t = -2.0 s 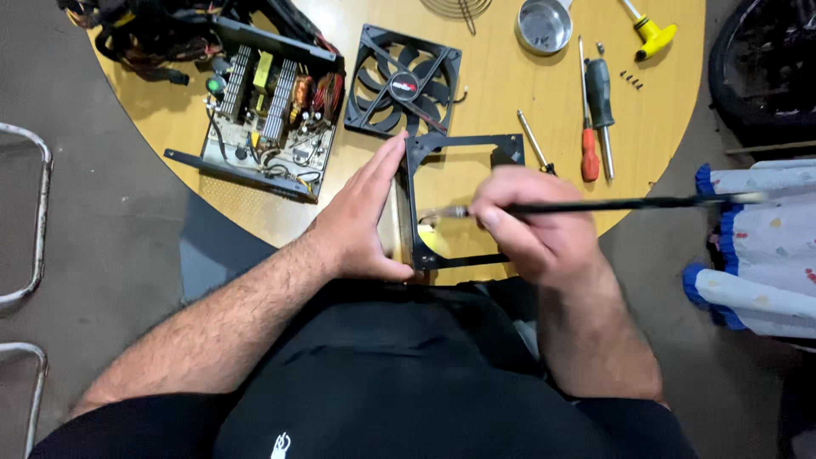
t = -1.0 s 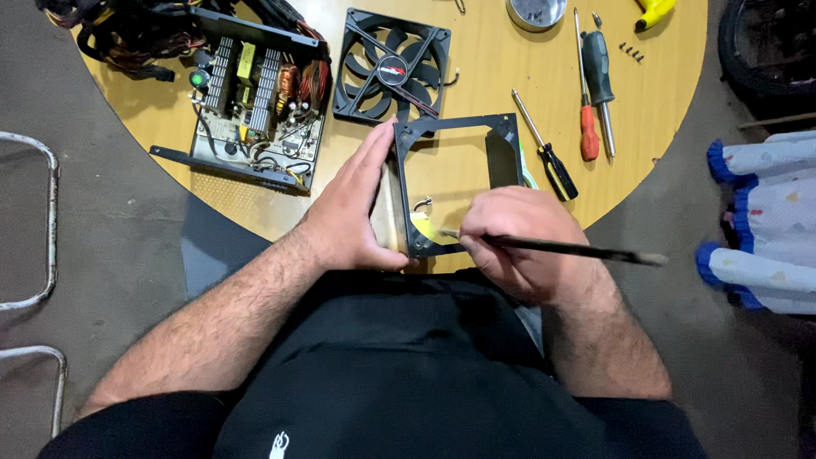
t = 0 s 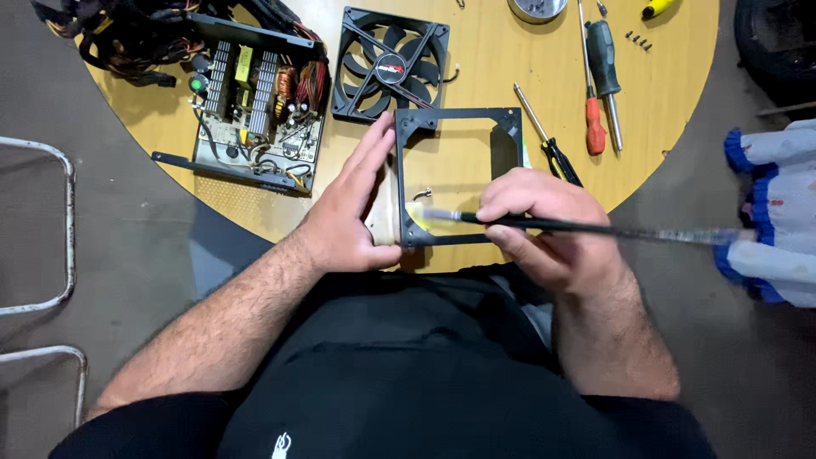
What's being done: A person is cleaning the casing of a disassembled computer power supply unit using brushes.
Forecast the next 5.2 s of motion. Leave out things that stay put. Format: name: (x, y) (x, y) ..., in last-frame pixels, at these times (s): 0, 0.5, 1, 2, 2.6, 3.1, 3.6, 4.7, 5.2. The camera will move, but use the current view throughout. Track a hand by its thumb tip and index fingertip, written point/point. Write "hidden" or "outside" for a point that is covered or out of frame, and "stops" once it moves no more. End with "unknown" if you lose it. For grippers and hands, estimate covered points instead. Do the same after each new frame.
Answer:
black 700W power supply cover: (459, 176) (461, 176) (461, 177) (464, 175) (468, 173) (458, 177) (237, 141) (456, 194) (454, 187)
long black-handled paintbrush: (580, 227) (541, 229) (549, 237) (650, 302) (615, 305) (623, 295) (655, 280) (621, 284) (612, 306)
left hand: (401, 248)/(393, 127) (400, 240)/(405, 143) (402, 242)/(405, 146) (416, 247)/(423, 206) (464, 246)/(441, 231) (367, 161)/(390, 197) (55, 167)/(98, 185) (371, 176)/(386, 207) (374, 169)/(394, 196)
right hand: (488, 229)/(480, 217) (451, 233)/(445, 243) (454, 242)/(451, 252) (629, 284)/(611, 248) (584, 282)/(579, 240) (585, 287)/(596, 222) (650, 290)/(633, 244) (622, 294)/(597, 242) (573, 313)/(527, 271)

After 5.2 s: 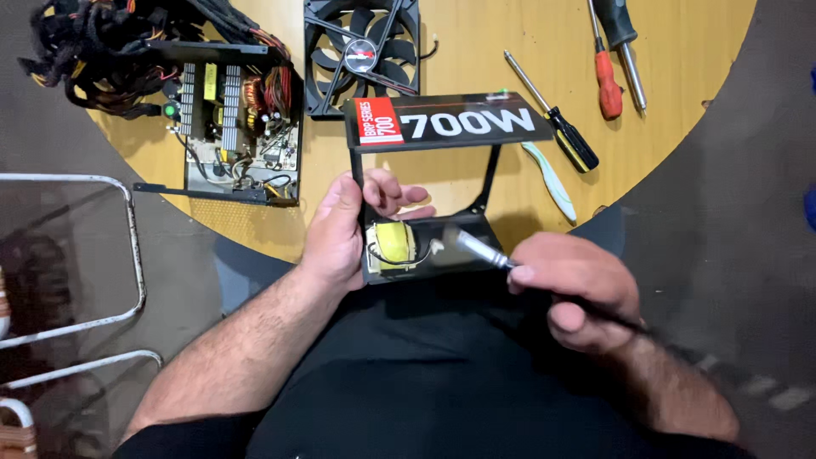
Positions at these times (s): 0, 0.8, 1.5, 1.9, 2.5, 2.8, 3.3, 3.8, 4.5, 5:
black 700W power supply cover: (436, 185) (414, 205) (405, 197) (410, 199) (412, 200) (412, 190) (397, 192) (453, 151) (468, 167) (482, 161)
long black-handled paintbrush: (612, 319) (564, 322) (588, 301) (534, 292) (579, 299) (624, 295) (527, 275) (563, 240) (609, 283) (637, 438)
left hand: (345, 178)/(373, 203) (361, 192)/(373, 219) (346, 179)/(368, 208) (351, 184)/(368, 211) (349, 186)/(369, 211) (341, 180)/(366, 209) (349, 171)/(394, 195) (369, 284)/(386, 158) (454, 288)/(377, 174) (456, 269)/(397, 175)
right hand: (560, 331)/(512, 279) (465, 295)/(448, 287) (477, 302)/(455, 297) (469, 282)/(473, 282) (476, 306)/(465, 311) (508, 287)/(504, 288) (463, 329)/(495, 242) (493, 257)/(556, 195) (583, 292)/(592, 260) (485, 405)/(463, 326)

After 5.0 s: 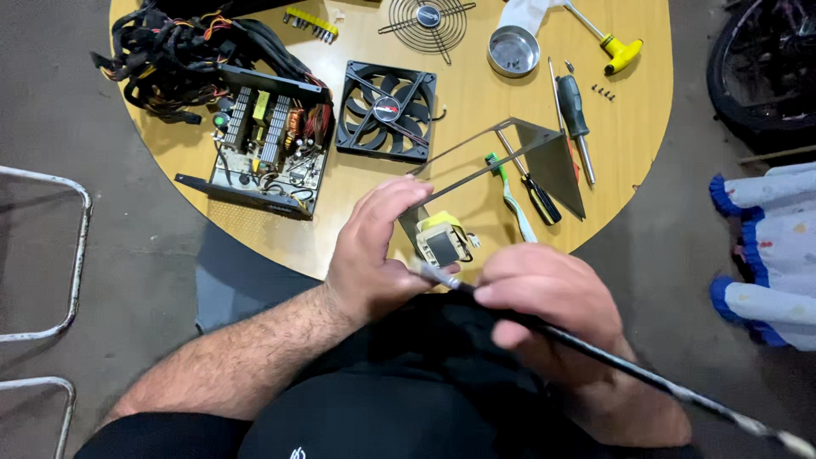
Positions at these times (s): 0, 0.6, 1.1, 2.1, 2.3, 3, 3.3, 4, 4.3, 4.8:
black 700W power supply cover: (491, 191) (470, 176) (472, 172) (446, 170) (439, 159) (497, 201) (485, 194) (483, 195) (485, 194) (476, 203)
long black-handled paintbrush: (606, 358) (557, 348) (579, 325) (641, 292) (680, 346) (594, 353) (654, 340) (616, 360) (641, 344) (629, 313)
left hand: (459, 275)/(426, 192) (426, 239)/(408, 186) (436, 231)/(419, 184) (421, 244)/(381, 163) (422, 250)/(367, 156) (452, 293)/(417, 196) (444, 273)/(408, 189) (443, 262)/(416, 190) (445, 264)/(431, 182) (451, 267)/(433, 169)
right hand: (503, 340)/(480, 297) (482, 318)/(470, 288) (477, 278)/(463, 263) (599, 278)/(571, 263) (677, 357)/(647, 329) (617, 387)/(613, 361) (590, 322)/(554, 303) (527, 322)/(500, 301) (539, 312)/(516, 296) (591, 299)/(569, 278)

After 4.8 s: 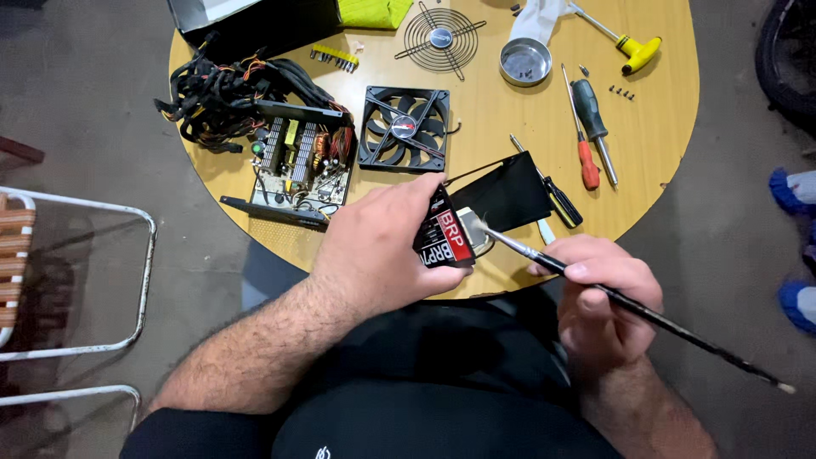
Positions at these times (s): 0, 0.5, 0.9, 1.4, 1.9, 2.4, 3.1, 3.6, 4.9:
black 700W power supply cover: (482, 208) (483, 203) (455, 199) (474, 213) (466, 218) (480, 207) (460, 218) (456, 212) (487, 263)
long black-handled paintbrush: (631, 306) (685, 349) (645, 310) (562, 346) (578, 347) (565, 347) (531, 297) (525, 297) (541, 327)
left hand: (462, 269)/(439, 178) (441, 275)/(419, 177) (409, 275)/(390, 198) (386, 261)/(424, 227) (355, 250)/(430, 231) (401, 281)/(414, 219) (452, 279)/(411, 232) (451, 269)/(409, 225) (461, 341)/(419, 240)
right hand: (592, 293)/(571, 275) (679, 377)/(670, 335) (591, 343)/(620, 317) (522, 381)/(547, 366) (545, 387)/(562, 368) (549, 369)/(548, 356) (472, 293)/(484, 301) (470, 296)/(495, 303) (499, 317)/(486, 293)

